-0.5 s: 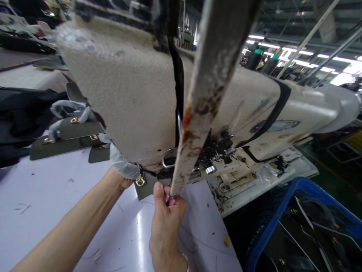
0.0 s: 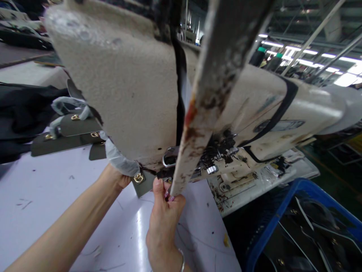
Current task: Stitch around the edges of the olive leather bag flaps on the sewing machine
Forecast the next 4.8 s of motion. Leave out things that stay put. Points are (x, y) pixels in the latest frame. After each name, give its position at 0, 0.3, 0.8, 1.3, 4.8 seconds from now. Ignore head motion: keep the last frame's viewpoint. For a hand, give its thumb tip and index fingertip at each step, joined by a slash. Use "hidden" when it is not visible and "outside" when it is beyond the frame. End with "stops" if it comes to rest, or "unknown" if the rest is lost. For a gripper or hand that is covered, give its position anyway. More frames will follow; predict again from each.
olive leather bag flap with plastic-wrapped handle: (139, 174) (124, 171) (114, 207) (105, 212) (146, 230)
small pink thread snips: (169, 196) (173, 198) (186, 200) (186, 197) (179, 196)
right hand: (161, 179)/(153, 197) (162, 179)/(157, 198) (169, 191)/(172, 210) (171, 189)/(168, 205) (165, 181)/(163, 196)

